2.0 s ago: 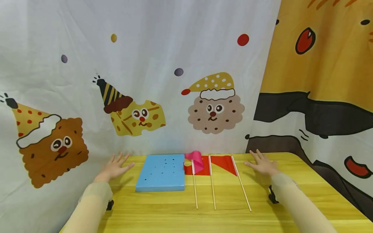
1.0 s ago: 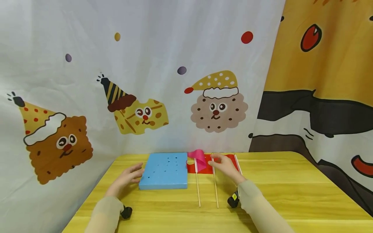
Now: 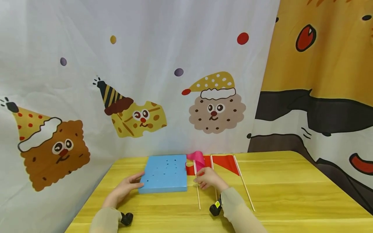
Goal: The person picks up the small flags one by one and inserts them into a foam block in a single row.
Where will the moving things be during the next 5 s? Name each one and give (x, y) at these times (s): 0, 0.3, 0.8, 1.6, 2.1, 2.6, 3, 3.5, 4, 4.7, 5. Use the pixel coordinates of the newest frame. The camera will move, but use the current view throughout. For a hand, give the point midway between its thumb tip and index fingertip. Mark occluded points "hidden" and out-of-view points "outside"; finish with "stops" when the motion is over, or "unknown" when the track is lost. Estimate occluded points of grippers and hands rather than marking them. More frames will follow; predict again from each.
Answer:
pink flag on a stick: (195, 172) (195, 172) (194, 172) (197, 168) (199, 149) (199, 141) (200, 138) (195, 129) (183, 126) (172, 122) (168, 121)
right hand: (196, 179) (195, 182) (198, 186) (199, 176) (202, 162) (203, 157) (203, 153) (198, 144) (186, 142) (175, 138) (171, 137)

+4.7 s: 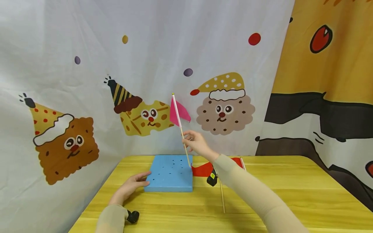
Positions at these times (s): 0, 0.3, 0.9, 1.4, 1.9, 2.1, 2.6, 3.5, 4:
pink flag on a stick: (180, 122) (175, 121) (170, 124) (165, 128) (163, 128) (163, 129) (162, 133) (160, 137) (161, 138)
right hand: (182, 138) (178, 137) (171, 138) (166, 141) (163, 141) (162, 142) (161, 145) (160, 149) (161, 150)

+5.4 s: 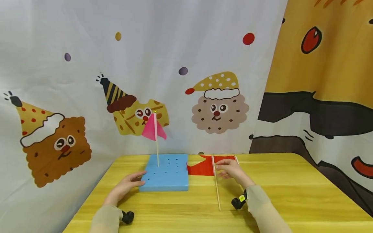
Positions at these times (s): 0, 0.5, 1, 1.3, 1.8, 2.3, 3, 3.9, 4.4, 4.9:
red flag on a stick: (214, 172) (214, 172) (215, 171) (215, 171) (216, 171) (216, 170) (217, 159) (209, 134) (191, 128) (177, 126)
right hand: (217, 167) (217, 182) (219, 184) (219, 184) (217, 179) (217, 175) (218, 162) (211, 140) (193, 136) (178, 134)

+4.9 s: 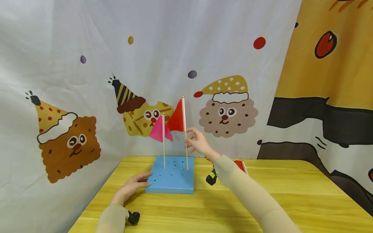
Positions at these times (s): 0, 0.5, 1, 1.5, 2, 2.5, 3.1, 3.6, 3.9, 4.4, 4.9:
red flag on a stick: (185, 128) (178, 130) (176, 133) (174, 136) stops
red flag on a stick: (242, 168) (242, 168) (242, 168) (242, 168) (242, 168) (242, 168) (242, 168) (242, 168) (242, 168) (258, 179) (257, 175)
right hand: (185, 136) (178, 138) (175, 140) (174, 142) (173, 145) (175, 146) (216, 155) (249, 170) (253, 175) (256, 188) (257, 188)

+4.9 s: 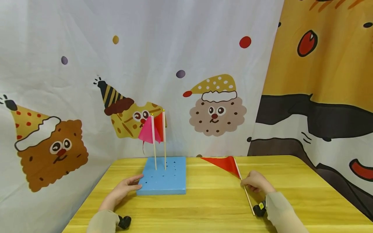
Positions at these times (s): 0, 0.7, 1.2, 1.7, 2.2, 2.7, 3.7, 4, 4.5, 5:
red flag on a stick: (239, 174) (242, 171) (244, 171) (240, 166) (235, 153) (221, 146) (190, 133) (182, 132) (176, 131) (173, 134)
right hand: (247, 185) (246, 181) (244, 176) (242, 170) (237, 157) (226, 152) (193, 138) (185, 137) (179, 135) (175, 138)

